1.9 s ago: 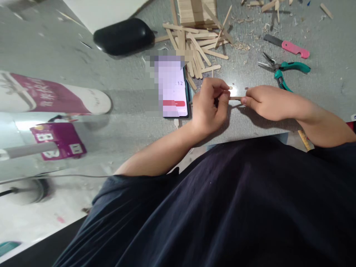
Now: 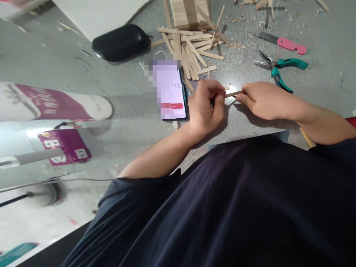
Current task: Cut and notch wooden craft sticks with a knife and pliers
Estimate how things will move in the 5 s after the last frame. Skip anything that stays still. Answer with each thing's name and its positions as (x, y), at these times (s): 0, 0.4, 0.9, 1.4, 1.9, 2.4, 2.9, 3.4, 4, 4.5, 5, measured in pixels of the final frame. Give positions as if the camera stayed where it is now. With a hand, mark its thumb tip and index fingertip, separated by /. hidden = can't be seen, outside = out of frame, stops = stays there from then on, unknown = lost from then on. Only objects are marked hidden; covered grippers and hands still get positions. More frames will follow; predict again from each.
wooden craft stick: (233, 93) (232, 95) (232, 95) (232, 96) (236, 92) (230, 86) (237, 81) (234, 81) (234, 84) (233, 87) (234, 91)
blue and black utility knife: hidden hidden hidden hidden (251, 94) (247, 76) (242, 86) (240, 93) (240, 96) (239, 97) (239, 100)
left hand: (221, 93)/(220, 90) (223, 92)/(220, 90) (222, 92)/(220, 90) (223, 91)/(221, 90) (225, 93)/(227, 95) (223, 83)/(226, 84) (230, 89)/(231, 91) (235, 96)/(234, 101) (241, 101)/(231, 108) (237, 98)/(233, 111) (235, 103)/(224, 121)
right hand: (234, 97)/(243, 104) (234, 98)/(244, 105) (234, 98)/(245, 106) (235, 99)/(246, 106) (235, 96)/(247, 99) (234, 71)/(250, 90) (236, 87)/(240, 99) (234, 97)/(244, 103) (234, 100)/(245, 105) (231, 102)/(247, 104) (228, 105)/(250, 107)

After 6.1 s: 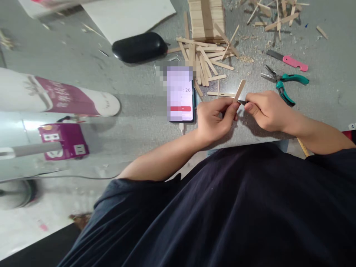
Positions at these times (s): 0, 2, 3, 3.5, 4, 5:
wooden craft stick: (238, 93) (210, 87) (231, 95) (238, 105) (238, 67) (233, 107)
blue and black utility knife: (245, 103) (248, 97) (270, 92) (257, 104) (266, 97) (248, 113)
left hand: (239, 102)/(238, 114) (217, 96)/(215, 102) (237, 104)/(232, 111) (238, 111)/(236, 122) (241, 77)/(235, 94) (234, 114)/(229, 126)
right hand: (239, 104)/(255, 110) (240, 99)/(251, 112) (254, 99)/(251, 92) (248, 106)/(250, 107) (253, 98)/(257, 101) (239, 106)/(250, 112)

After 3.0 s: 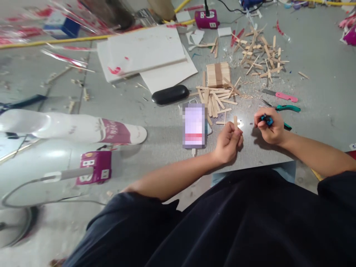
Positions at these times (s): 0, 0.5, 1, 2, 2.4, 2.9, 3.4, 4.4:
wooden craft stick: (235, 124) (241, 131) (240, 104) (237, 133) (236, 133) (234, 134) (234, 134) (238, 137)
blue and black utility knife: (266, 119) (258, 129) (264, 123) (250, 137) (250, 137) (249, 138) (249, 139) (248, 143)
left hand: (240, 130)/(236, 136) (241, 137)/(240, 146) (241, 112)/(238, 123) (237, 139)/(234, 149) (236, 138)/(233, 151) (235, 140)/(227, 151) (234, 139)/(226, 152) (238, 144)/(233, 157)
right hand: (254, 126)/(251, 120) (250, 131)/(252, 132) (253, 125)/(257, 127) (242, 132)/(252, 136) (242, 131)/(252, 135) (241, 134)/(252, 136) (241, 136)/(249, 138) (239, 142)/(247, 142)

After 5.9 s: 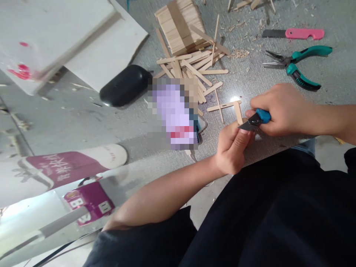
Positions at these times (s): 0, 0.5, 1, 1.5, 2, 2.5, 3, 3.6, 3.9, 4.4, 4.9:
wooden craft stick: (239, 116) (232, 109) (234, 109) (233, 109) (232, 108) (232, 109) (233, 109) (233, 109) (242, 116) (243, 122) (243, 118)
blue and black utility knife: (259, 118) (261, 109) (260, 109) (260, 109) (259, 109) (260, 109) (260, 109) (260, 110) (263, 117) (262, 120) (262, 117)
left hand: (249, 128)/(245, 147) (239, 118)/(239, 140) (240, 120)/(241, 141) (238, 122)/(240, 141) (239, 119)/(238, 140) (239, 119)/(239, 141) (240, 119)/(240, 141) (240, 120)/(240, 141) (247, 128)/(243, 145) (251, 135)/(245, 148) unknown
right hand: (254, 123)/(257, 121) (257, 115)/(263, 114) (256, 111)/(265, 113) (254, 111)/(262, 114) (256, 112)/(263, 113) (255, 113)/(262, 114) (255, 113)/(260, 115) (257, 113)/(263, 115) (256, 120)/(263, 120) (254, 123)/(261, 124) (255, 122)/(263, 120)

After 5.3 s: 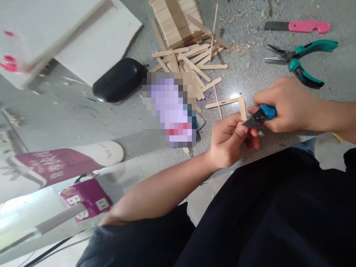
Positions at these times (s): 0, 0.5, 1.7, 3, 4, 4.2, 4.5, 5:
wooden craft stick: (243, 113) (242, 113) (242, 115) (234, 104) (244, 101) (247, 102) (260, 110) (274, 124)
blue and black utility knife: (263, 113) (263, 112) (262, 113) (258, 105) (263, 102) (267, 98) (291, 79) (273, 92)
left hand: (251, 122)/(251, 137) (250, 122)/(249, 138) (249, 118)/(249, 135) (246, 110)/(244, 120) (253, 113)/(242, 109) (254, 116)/(247, 83) (266, 128)/(262, 81) (274, 139)/(272, 106)
right hand: (258, 118)/(261, 117) (255, 117)/(259, 118) (260, 118)/(267, 115) (240, 101)/(262, 102) (248, 103)/(265, 103) (251, 97)/(265, 99) (259, 82)/(266, 83) (241, 112)/(261, 103)

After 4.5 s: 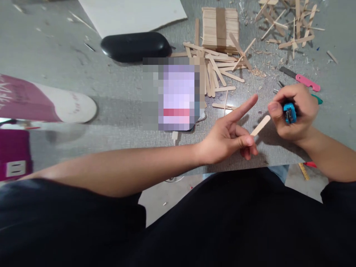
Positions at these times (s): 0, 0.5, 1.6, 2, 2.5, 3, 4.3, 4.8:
wooden craft stick: (260, 127) (265, 143) (255, 116) (247, 110) (246, 113) (244, 116) (238, 109) (239, 111)
blue and black utility knife: (289, 112) (273, 117) (291, 107) (275, 112) (261, 122) (261, 122) (258, 120) (259, 118)
left hand: (262, 141)/(267, 106) (262, 155)/(267, 128) (260, 127)/(247, 124) (255, 124)/(245, 105) (251, 136)/(250, 93) (253, 134)/(242, 97) (249, 124)/(234, 95) (251, 123)/(236, 93)
right hand: (267, 105)/(270, 108) (244, 122)/(261, 122) (266, 105)/(273, 107) (269, 124)/(266, 111) (253, 131)/(259, 121) (253, 131)/(257, 121) (247, 127)/(258, 122) (248, 124)/(258, 122)

